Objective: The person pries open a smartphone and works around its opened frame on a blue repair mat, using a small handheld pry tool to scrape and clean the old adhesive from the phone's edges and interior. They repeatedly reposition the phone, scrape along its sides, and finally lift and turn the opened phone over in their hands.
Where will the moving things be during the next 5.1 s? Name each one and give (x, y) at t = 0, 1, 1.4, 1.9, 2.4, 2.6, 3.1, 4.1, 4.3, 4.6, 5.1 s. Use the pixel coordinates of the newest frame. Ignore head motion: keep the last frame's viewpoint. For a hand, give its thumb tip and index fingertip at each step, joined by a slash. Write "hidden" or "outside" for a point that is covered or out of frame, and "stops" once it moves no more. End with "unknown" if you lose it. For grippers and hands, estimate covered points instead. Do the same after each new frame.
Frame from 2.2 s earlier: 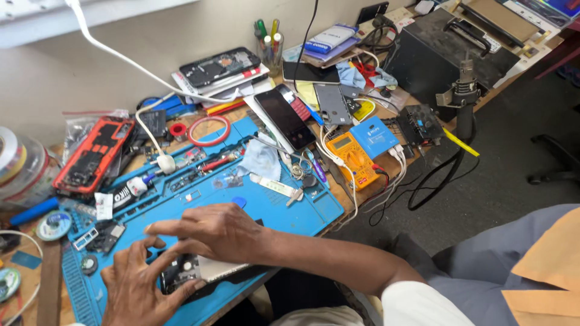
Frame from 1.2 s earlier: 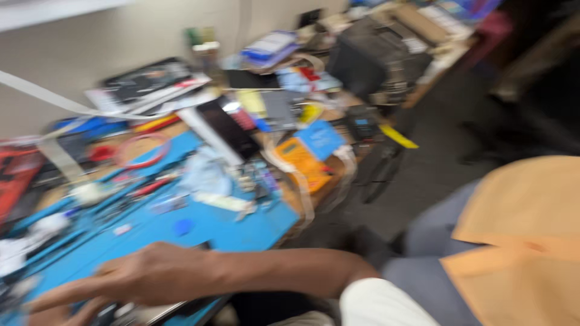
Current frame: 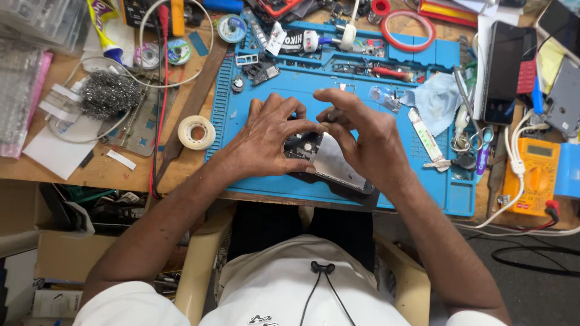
opened smartphone: (332, 160) (308, 170) (308, 170) (308, 170) (308, 170) (308, 170) (308, 170) (308, 170) (308, 170) (315, 163) (322, 161)
slim black and silver screwdriver tool: (330, 115) (289, 111) (295, 109) (310, 114) (346, 127) (344, 126) (339, 128) (338, 135) (337, 135) (316, 133) (292, 131)
left hand: (310, 177)/(315, 133) (145, 178)/(176, 110) (177, 156)/(194, 108) (215, 136)/(215, 112) (273, 158)/(278, 143) (275, 157)/(281, 141) (278, 157)/(289, 138) (275, 154)/(284, 136) (293, 170)/(285, 120) (307, 169)/(286, 98) (327, 220)/(325, 188)
right hand: (323, 126)/(316, 94) (284, 115)/(297, 78) (289, 111)/(309, 74) (306, 117)/(333, 84) (339, 132)/(374, 104) (337, 131)/(370, 102) (334, 134)/(365, 106) (336, 140)/(365, 117) (335, 139)/(363, 116) (312, 138)/(321, 110) (286, 143)/(276, 111)

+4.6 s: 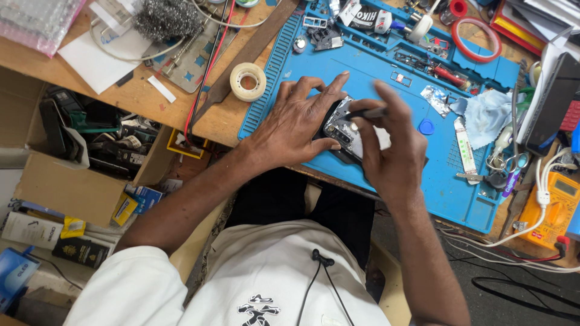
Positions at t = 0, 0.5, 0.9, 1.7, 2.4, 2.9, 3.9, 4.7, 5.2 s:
slim black and silver screwdriver tool: (367, 113) (352, 103) (355, 103) (366, 111) (375, 117) (369, 119) (335, 116) stops
left hand: (338, 151)/(345, 71) (346, 205)/(354, 173) (376, 224)/(383, 173) (377, 226)/(384, 172) (375, 225)/(384, 170) (378, 228)/(381, 168) (377, 230)/(384, 175) stops
right hand: (359, 119)/(383, 89) (338, 114)/(345, 76) (336, 106)/(350, 66) (335, 117)/(343, 78) (360, 117)/(396, 88) (356, 120)/(386, 95) (331, 126)/(330, 89) (327, 124)/(326, 88) (328, 122)/(328, 93)

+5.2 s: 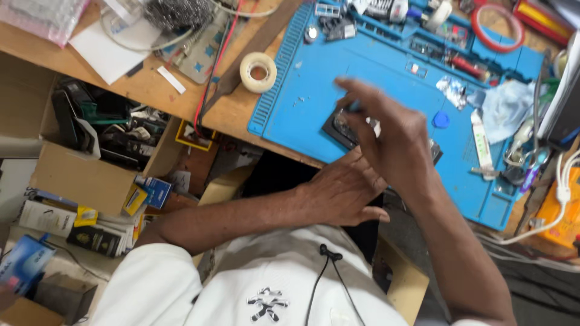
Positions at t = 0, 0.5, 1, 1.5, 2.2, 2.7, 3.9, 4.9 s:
slim black and silver screwdriver tool: (352, 107) (372, 99) (349, 72) (436, 81) (418, 86) (401, 86) (388, 75) (458, 94)
left hand: (386, 223)/(391, 170) (386, 219)/(393, 167) (387, 220)/(398, 163) (362, 149)/(368, 107) (353, 132)/(349, 95) (354, 138)/(352, 96) (352, 139)/(351, 98) (296, 72)/(288, 37)
right hand: (341, 115)/(342, 85) (353, 106)/(371, 68) (340, 78)/(368, 33) (425, 82)/(486, 49) (404, 91)/(450, 63) (389, 95)/(419, 58) (363, 80)/(382, 42) (439, 94)/(519, 66)

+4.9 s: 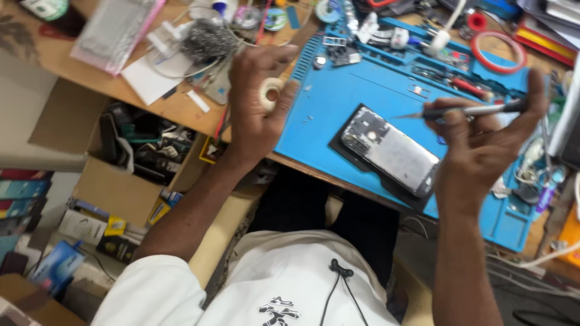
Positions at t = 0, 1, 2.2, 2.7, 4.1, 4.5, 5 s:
opened smartphone: (391, 151) (391, 151) (379, 155) stops
slim black and silver screwdriver tool: (462, 111) (415, 102) (481, 195) (481, 195) (462, 185) (462, 178) (457, 181)
left hand: (304, 92)/(297, 62) (296, 119)/(297, 93) (380, 188)/(412, 174) (385, 188)/(410, 175) (396, 191)/(426, 166) stops
right hand: (443, 111)/(521, 84) (409, 103)/(474, 79) (474, 187)/(529, 187) (474, 187)/(527, 188) (440, 182)/(478, 158) (436, 185)/(473, 159) (437, 180)/(472, 150)

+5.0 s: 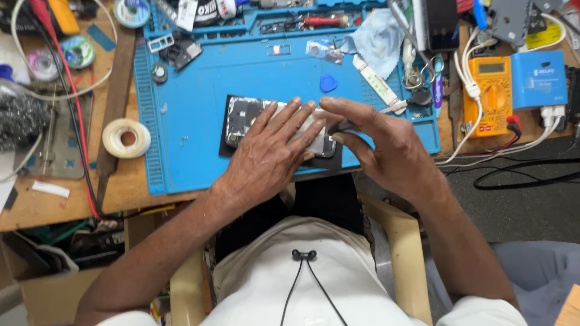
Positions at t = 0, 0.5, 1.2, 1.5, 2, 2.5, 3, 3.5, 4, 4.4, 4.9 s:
opened smartphone: (281, 128) (281, 125) (294, 121) (298, 125) (298, 125) (281, 126) stops
slim black and silver screwdriver tool: (341, 125) (341, 129) (220, 99) (193, 102) (189, 108) (246, 67) (261, 69) (400, 120) (378, 130) stops
left hand: (309, 155)/(320, 120) (311, 154)/(320, 118) (311, 140)/(322, 112) (321, 145)/(328, 105) (320, 149)/(325, 107) (220, 144)/(208, 133) (217, 121)/(210, 120) (297, 159)/(302, 120) (315, 157)/(316, 117) stops
right hand: (327, 132)/(334, 92) (331, 134)/(341, 101) (223, 102)/(215, 54) (193, 107)/(170, 61) (190, 114)/(164, 71) (240, 64)/(254, 5) (256, 68)/(275, 15) (393, 121)/(448, 95) (371, 134)/(412, 117) stops

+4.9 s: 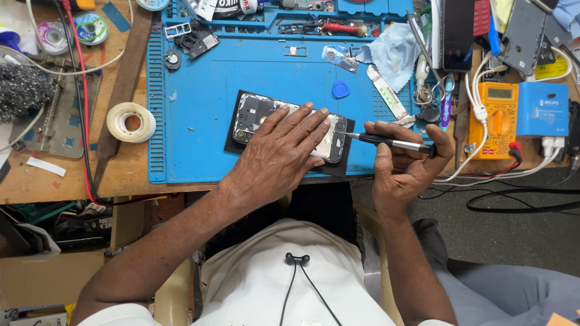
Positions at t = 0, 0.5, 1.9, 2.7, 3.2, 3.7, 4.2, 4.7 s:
slim black and silver screwdriver tool: (387, 142) (386, 141) (361, 117) (355, 116) (354, 118) (354, 112) (357, 110) (360, 112)
left hand: (323, 162)/(327, 122) (322, 163)/(325, 123) (321, 160)/(328, 118) (321, 161)/(326, 118) (323, 159)/(327, 117) (320, 157)/(329, 117) (321, 149)/(329, 118) (321, 147)/(329, 117)
right hand: (382, 145)/(425, 134) (381, 146)/(423, 133) (350, 125)/(359, 84) (337, 127)/(343, 91) (341, 129)/(339, 86) (351, 122)/(353, 71) (347, 125)/(357, 77) (344, 129)/(378, 75)

